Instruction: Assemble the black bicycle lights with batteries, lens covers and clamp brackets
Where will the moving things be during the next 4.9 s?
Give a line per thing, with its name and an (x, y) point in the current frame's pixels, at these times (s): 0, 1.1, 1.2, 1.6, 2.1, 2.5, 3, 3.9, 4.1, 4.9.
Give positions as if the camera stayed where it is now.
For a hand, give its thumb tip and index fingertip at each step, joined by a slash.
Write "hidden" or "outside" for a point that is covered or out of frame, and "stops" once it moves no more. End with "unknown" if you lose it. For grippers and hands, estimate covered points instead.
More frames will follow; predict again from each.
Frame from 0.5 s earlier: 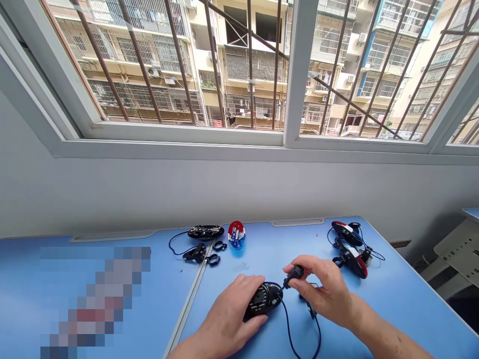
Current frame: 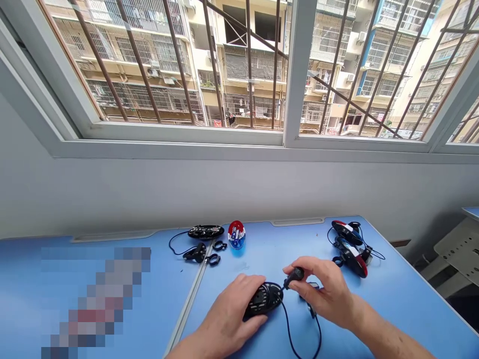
small black screwdriver: (294, 275) (294, 278) (294, 277) (290, 282) (286, 271) (288, 275) (289, 272) (287, 277) (286, 280) (284, 274)
left hand: (256, 318)/(267, 294) (255, 318)/(267, 293) (255, 318)/(267, 294) (256, 313)/(265, 291) (255, 310)/(263, 290) (253, 313)/(261, 297) (255, 313)/(262, 298) stops
right hand: (294, 283)/(289, 272) (293, 285)/(287, 275) (293, 286)/(287, 276) (289, 289)/(282, 273) (294, 276)/(282, 261) (290, 280)/(285, 270) (292, 275)/(290, 267) (290, 280)/(286, 273) (289, 283)/(286, 275) (293, 275)/(284, 264)

